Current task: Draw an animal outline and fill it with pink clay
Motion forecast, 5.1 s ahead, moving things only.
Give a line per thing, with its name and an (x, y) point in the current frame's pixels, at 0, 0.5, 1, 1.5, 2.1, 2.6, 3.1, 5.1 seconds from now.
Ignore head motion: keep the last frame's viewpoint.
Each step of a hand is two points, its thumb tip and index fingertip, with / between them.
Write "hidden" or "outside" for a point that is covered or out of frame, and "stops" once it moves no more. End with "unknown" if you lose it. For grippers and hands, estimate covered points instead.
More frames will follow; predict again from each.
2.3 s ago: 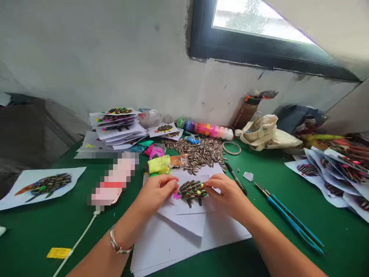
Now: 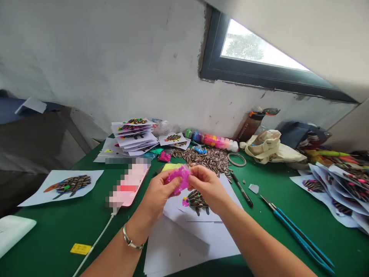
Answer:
bag of pink clay: (179, 178) (191, 192) (189, 196) (189, 193) (189, 196) (189, 195) (189, 194) (174, 175)
left hand: (183, 176)/(181, 171) (195, 188)/(193, 190) (195, 191)/(192, 193) (193, 187)/(192, 189) (199, 189)/(195, 192) (194, 187)/(192, 192) (195, 187)/(193, 191) (178, 175)/(176, 169)
right hand: (187, 176)/(189, 178) (200, 186)/(197, 195) (200, 200)/(194, 181) (202, 194)/(198, 187) (196, 194)/(194, 190) (199, 198)/(191, 192) (195, 198)/(190, 195) (214, 178)/(213, 181)

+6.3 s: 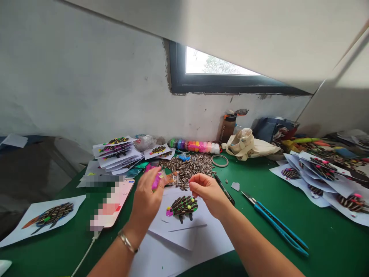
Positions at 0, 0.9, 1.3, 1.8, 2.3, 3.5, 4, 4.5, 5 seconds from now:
left hand: (165, 179)/(163, 169) (178, 196)/(181, 200) (176, 196)/(181, 202) (177, 198)/(180, 202) (178, 197)/(179, 204) (176, 196)/(172, 206) (174, 194)/(171, 203) (171, 192)/(169, 200) (172, 192)/(172, 197)
right hand: (188, 185)/(191, 186) (177, 202)/(174, 205) (178, 202)/(178, 204) (180, 199)/(175, 201) (181, 200)/(176, 204) (183, 196)/(184, 199) (186, 191)/(187, 196) (188, 191)/(186, 194) (189, 190)/(185, 192)

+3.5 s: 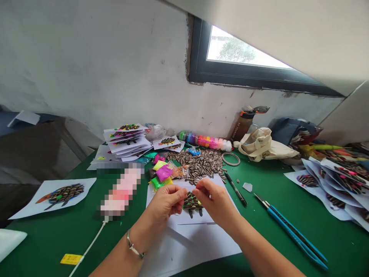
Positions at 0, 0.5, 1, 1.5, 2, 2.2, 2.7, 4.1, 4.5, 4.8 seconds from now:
small piece of pink clay: hidden hidden hidden hidden hidden hidden hidden (213, 205) (222, 197) (222, 193)
left hand: (190, 190)/(184, 199) (188, 188)/(183, 196) (185, 185)/(181, 193) (186, 186)/(184, 190) (184, 184)/(183, 187) (184, 184)/(183, 186) (184, 184)/(183, 186) (186, 183)/(182, 189) (186, 185)/(183, 187) (185, 184)/(182, 186)
right hand: (196, 191)/(197, 194) (199, 186)/(200, 191) (201, 186)/(199, 188) (202, 185)/(197, 186) (205, 189)/(198, 185) (202, 192)/(197, 192) (203, 190)/(197, 186) (218, 211)/(218, 222) (225, 201)/(222, 202) (225, 195)/(223, 199)

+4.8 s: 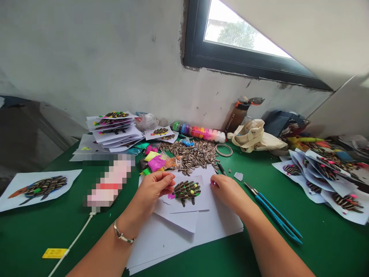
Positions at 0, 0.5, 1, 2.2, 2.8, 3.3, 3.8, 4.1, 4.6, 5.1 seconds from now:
small piece of pink clay: (213, 183) hidden hidden (195, 185) stops
left hand: (176, 175)/(174, 177) (177, 175)/(174, 178) (176, 175)/(174, 178) (178, 176)/(176, 177) (177, 173)/(175, 192) (178, 173)/(183, 191) (171, 168)/(181, 182) (170, 167)/(176, 178) (171, 169)/(175, 179) (173, 172)/(175, 179)
right hand: (216, 185)/(214, 188) (196, 185)/(191, 188) (193, 188)/(189, 192) (201, 185)/(192, 183) (177, 184)/(172, 185) (180, 182)/(174, 182) (190, 175)/(186, 178) (189, 180)/(184, 181) (187, 185)/(184, 190) (190, 186)/(186, 193)

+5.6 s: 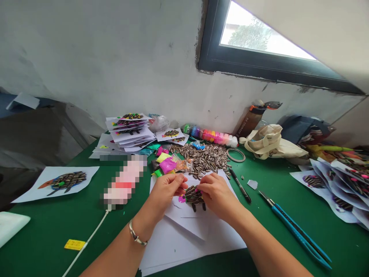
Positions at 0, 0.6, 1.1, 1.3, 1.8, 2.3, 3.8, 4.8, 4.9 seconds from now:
paper card with seed hedgehog: (195, 198) (195, 198) (195, 198) (199, 196) (211, 180) (204, 184) hidden (172, 134) (172, 134)
small blank white paper: (188, 222) (188, 222) (188, 222) (188, 222) (188, 222) (188, 222) (188, 222) (187, 207) (187, 206)
small piece of pink clay: (207, 190) (207, 190) (207, 190) (208, 189) (219, 173) (215, 176) hidden hidden hidden
left hand: (188, 174)/(188, 181) (187, 174)/(188, 181) (188, 174)/(185, 179) (187, 174)/(184, 178) (181, 169)/(179, 174) (187, 174)/(175, 184) (163, 162)/(171, 172) (170, 163)/(170, 170) (172, 164)/(173, 171)
right hand: (204, 190)/(196, 194) (213, 182)/(203, 183) (215, 182)/(212, 187) (215, 181)/(212, 185) (223, 166)/(222, 169) (216, 168)/(216, 170) unknown

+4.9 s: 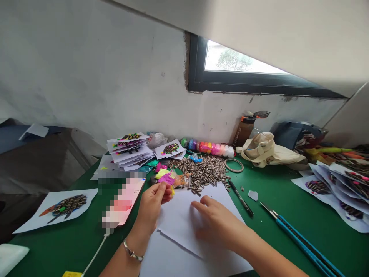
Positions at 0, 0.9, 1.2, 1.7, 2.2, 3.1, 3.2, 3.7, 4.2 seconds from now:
small blank white paper: (186, 225) (197, 221) (201, 228) (200, 225) (197, 224) stops
black pen: (240, 196) (240, 196) (240, 196) (240, 196) (236, 193) (210, 203) (210, 203) (214, 196) (219, 195)
left hand: (169, 182)/(171, 188) (192, 206)/(196, 208) (191, 207)/(195, 204) (210, 238)/(213, 218) (218, 240)/(215, 216) (212, 238)/(210, 211) (212, 239)/(210, 212) (201, 244)/(206, 211) (198, 240)/(200, 213)
right hand: (201, 233)/(191, 210) (205, 203)/(195, 208) (209, 209)/(200, 214) (227, 186)/(223, 182) (240, 197)/(231, 181) (203, 202)/(203, 205) (203, 200)/(203, 204) (212, 192)/(204, 193) (210, 189)/(207, 189)

